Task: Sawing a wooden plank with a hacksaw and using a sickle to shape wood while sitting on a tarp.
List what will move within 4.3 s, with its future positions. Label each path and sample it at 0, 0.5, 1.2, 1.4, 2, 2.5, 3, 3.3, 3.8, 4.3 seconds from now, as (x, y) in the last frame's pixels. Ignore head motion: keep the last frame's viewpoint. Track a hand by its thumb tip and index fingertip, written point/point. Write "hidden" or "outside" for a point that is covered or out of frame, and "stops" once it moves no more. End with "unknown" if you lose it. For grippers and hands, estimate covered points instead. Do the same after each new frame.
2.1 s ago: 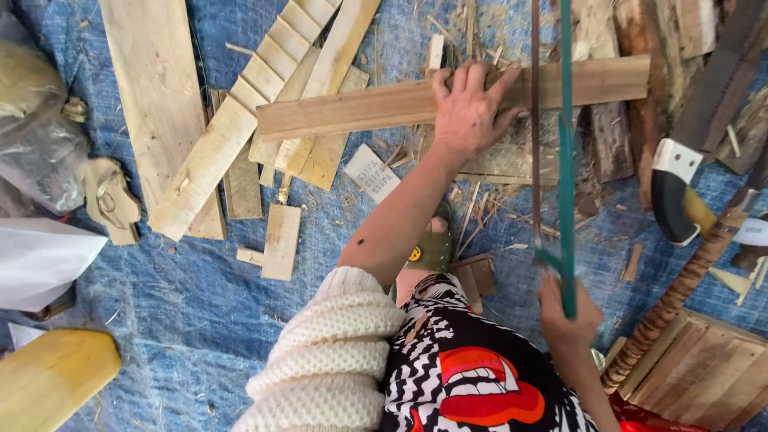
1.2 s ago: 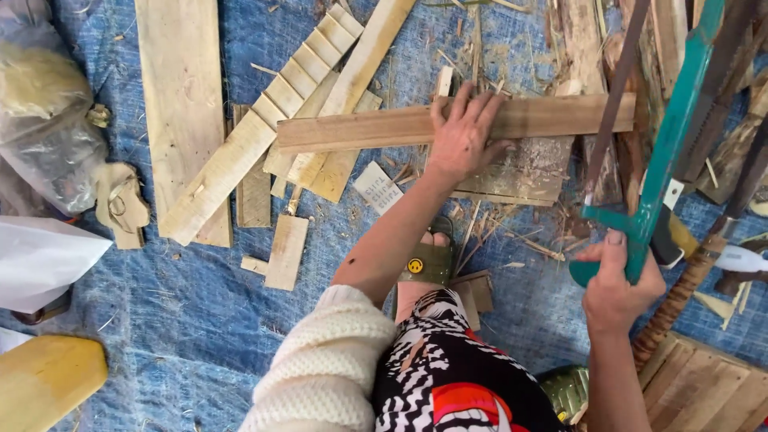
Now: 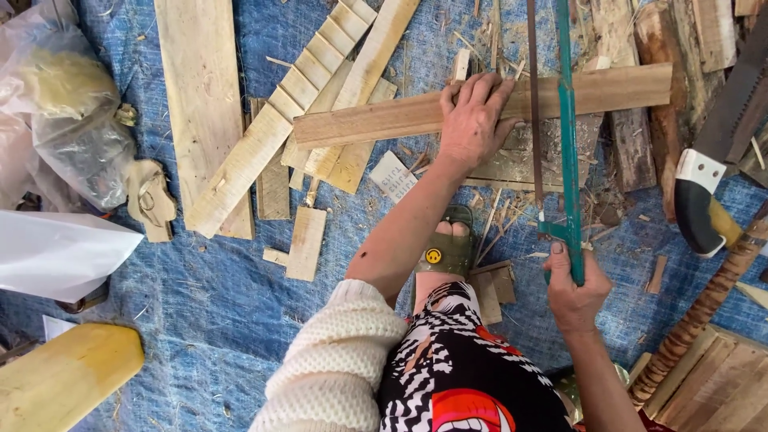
teal hacksaw: (568, 130) (557, 136) (565, 140) (569, 138) (559, 144) (561, 122) (558, 112) (558, 160) (554, 144) (556, 125)
left hand: (515, 121)/(509, 78) (517, 119)/(509, 77) (501, 131)/(509, 77) (498, 128)/(510, 78) (508, 124)/(511, 77) (511, 125)/(511, 78) (508, 125)/(512, 81) stops
right hand: (557, 247)/(555, 255) (551, 250)/(549, 256) (555, 253)/(553, 261) (562, 253)/(561, 260) (545, 256)/(545, 268) (546, 233)/(546, 245) (546, 218)/(546, 232) (544, 270)/(544, 268) (541, 263)/(540, 269) (542, 247)/(547, 247)

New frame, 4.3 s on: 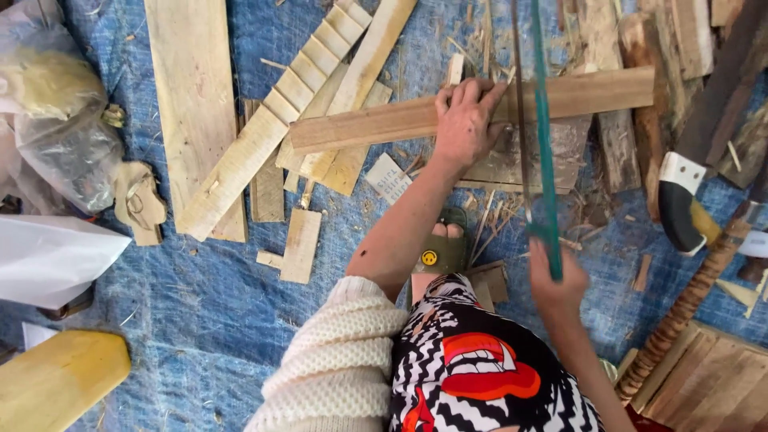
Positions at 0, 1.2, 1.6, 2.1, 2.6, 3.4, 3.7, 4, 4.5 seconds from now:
teal hacksaw: (544, 132) (544, 132) (540, 110) (544, 177) (552, 190) (552, 205) (553, 249) (615, 245) (624, 199)
long brown wooden plank: (473, 109) (474, 117) (467, 113) (470, 114) (474, 114) (476, 110) (467, 113) (473, 119) (494, 123)
left hand: (496, 127)/(501, 81) (498, 132)/(504, 86) (492, 130)/(496, 86) (494, 131)/(498, 87) (495, 130)/(502, 87) (502, 127)/(503, 81) (497, 126)/(497, 85) (485, 144)/(492, 87) (492, 141)/(498, 94)
right hand: (534, 250)/(539, 251) (539, 241)/(540, 244) (538, 223)/(537, 227) (541, 284)/(542, 290) (542, 301)/(548, 299) (546, 324)/(548, 324) (564, 386)/(565, 375) (607, 399)/(592, 403) (610, 343)/(600, 347)

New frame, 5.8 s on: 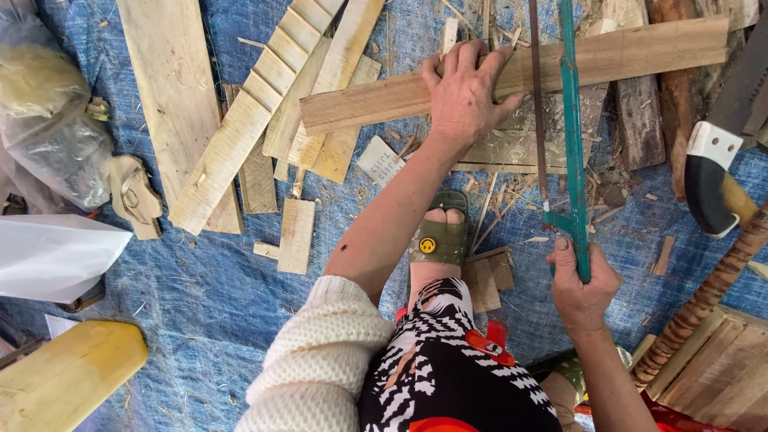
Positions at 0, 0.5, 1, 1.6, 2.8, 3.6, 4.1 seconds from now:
teal hacksaw: (571, 114) (568, 116) (568, 120) (570, 127) (562, 133) (612, 107) (584, 105)
right hand: (561, 242)/(561, 248) (557, 243)/(558, 249) (553, 241)/(553, 255) (555, 247)/(556, 257) (557, 261)/(557, 266) (584, 243)/(577, 255) (570, 238)/(566, 247)

